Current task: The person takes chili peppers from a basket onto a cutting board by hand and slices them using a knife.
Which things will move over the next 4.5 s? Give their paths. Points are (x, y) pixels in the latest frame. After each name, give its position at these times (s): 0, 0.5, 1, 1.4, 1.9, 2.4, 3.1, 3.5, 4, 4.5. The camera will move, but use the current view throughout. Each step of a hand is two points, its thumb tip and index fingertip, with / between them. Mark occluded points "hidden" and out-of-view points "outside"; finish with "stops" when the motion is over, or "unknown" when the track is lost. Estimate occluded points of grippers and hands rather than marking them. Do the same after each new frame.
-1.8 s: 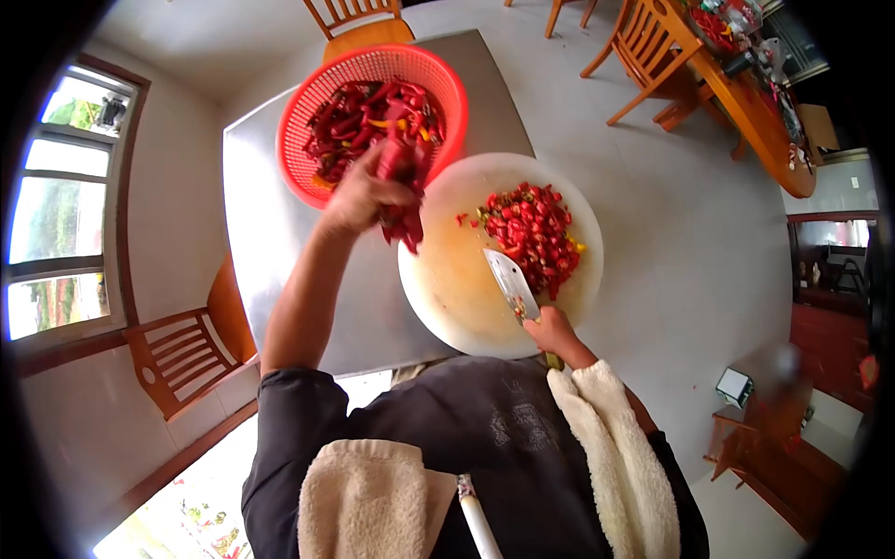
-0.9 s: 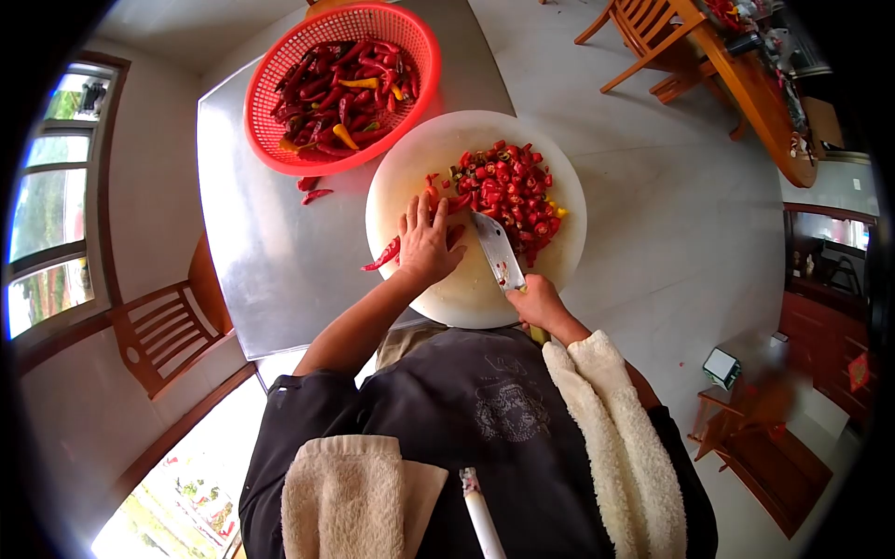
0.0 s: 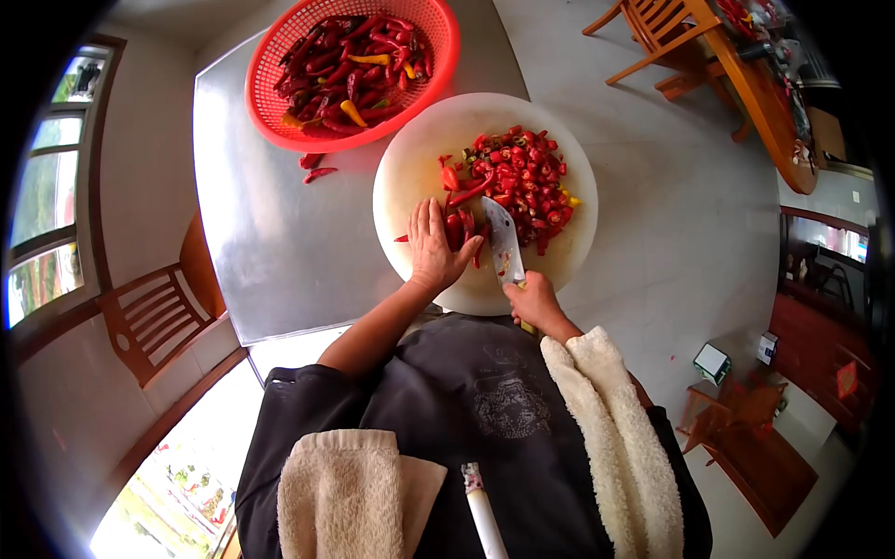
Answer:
handful of red chili peppers: (453, 224) (460, 229) (451, 235) (447, 235) (451, 234) (457, 230) (458, 244) (452, 243) (457, 240) (460, 239)
left hand: (477, 241)/(433, 199) (466, 191)/(468, 168) (440, 192)/(454, 171) (429, 199)/(440, 185) (434, 212)/(432, 179) (478, 243)/(438, 187) (467, 204)/(434, 172) (447, 190)/(435, 170) (477, 253)/(432, 208) (481, 259)/(446, 207)
right hand: (505, 285)/(509, 289) (509, 287)/(514, 292) (509, 286)/(514, 291) (510, 287)/(514, 291) (508, 286)/(513, 293) (506, 292)/(514, 298) (502, 293)/(508, 298) (502, 291)/(509, 295) (497, 291)/(504, 299) (486, 293)/(495, 300)

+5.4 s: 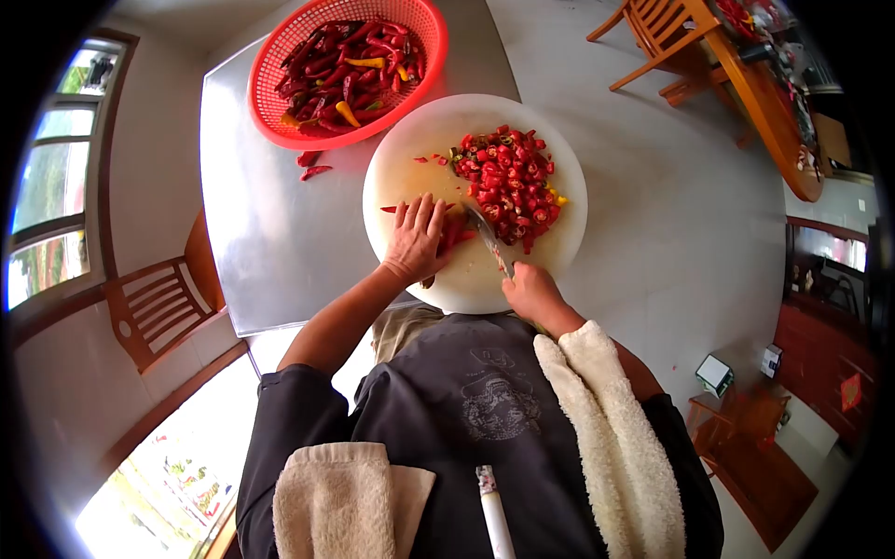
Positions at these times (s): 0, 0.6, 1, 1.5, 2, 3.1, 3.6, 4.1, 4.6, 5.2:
steel kitchen knife: (491, 245) (479, 251) (476, 242) (472, 247) (471, 247) (463, 248) (467, 229) (460, 247) (452, 239) (455, 240)
left hand: (446, 250)/(440, 200) (459, 247)/(437, 202) (451, 248)/(434, 204) (448, 246)/(439, 207) (448, 244)/(439, 209) (449, 244)/(435, 207) (450, 250)/(429, 199) (447, 258)/(419, 206) (445, 252)/(426, 209) (444, 260)/(415, 207)
right hand: (507, 280)/(515, 279) (493, 290)/(503, 291) (485, 283)/(494, 287) (487, 283)/(493, 285) (491, 285)/(496, 288) (481, 288)/(486, 292) (475, 269)/(482, 273) (477, 286)/(482, 289) (470, 274)/(476, 277) (471, 279)/(478, 283)

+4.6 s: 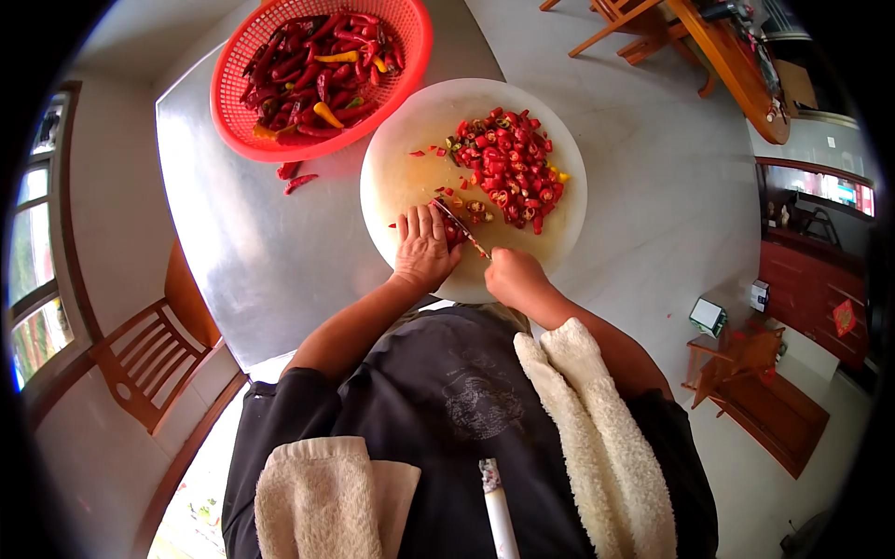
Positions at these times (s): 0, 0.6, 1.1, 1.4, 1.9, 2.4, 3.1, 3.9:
steel kitchen knife: (466, 232) (471, 233) (463, 236) (453, 220) (463, 244) (452, 239) (470, 203) (464, 229)
left hand: (458, 246)/(433, 204) (460, 254)/(424, 205) (456, 252)/(425, 209) (455, 251)/(425, 207) (452, 261)/(415, 212) (448, 254)/(418, 213) (456, 241)/(428, 198) (451, 241)/(421, 201)
right hand: (491, 264)/(496, 267) (494, 270)/(500, 272) (489, 269)/(495, 271) (474, 256)/(481, 257) (488, 279)/(494, 280) (478, 273)/(483, 275) (489, 244)/(496, 242) (491, 268)/(497, 271)

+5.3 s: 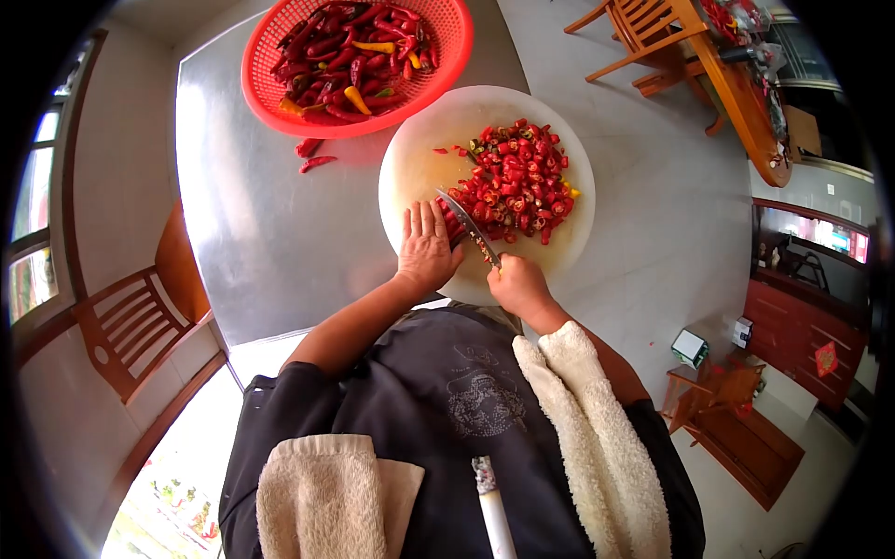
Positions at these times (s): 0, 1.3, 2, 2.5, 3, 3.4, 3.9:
steel kitchen knife: (473, 231) (466, 229) (463, 213) (457, 226) (453, 217) (470, 221) (463, 225)
right hand: (495, 269)/(500, 271) (489, 267)/(495, 269) (491, 257)/(496, 258) (485, 271)/(489, 271) (473, 254)/(475, 255) (490, 259)/(496, 262) (488, 263)/(491, 264)

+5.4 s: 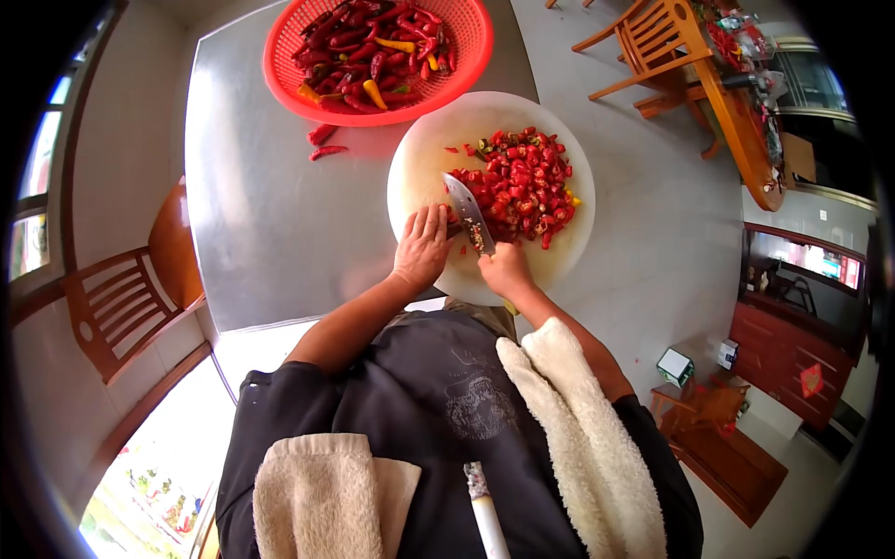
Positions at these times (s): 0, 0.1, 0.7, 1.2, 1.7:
steel kitchen knife: (470, 218) (476, 218) (465, 227) (471, 218) (468, 242)
right hand: (484, 255)/(488, 256) (488, 258)/(495, 259) (485, 267)/(489, 269) (482, 260)/(486, 263) (484, 283)/(490, 285)

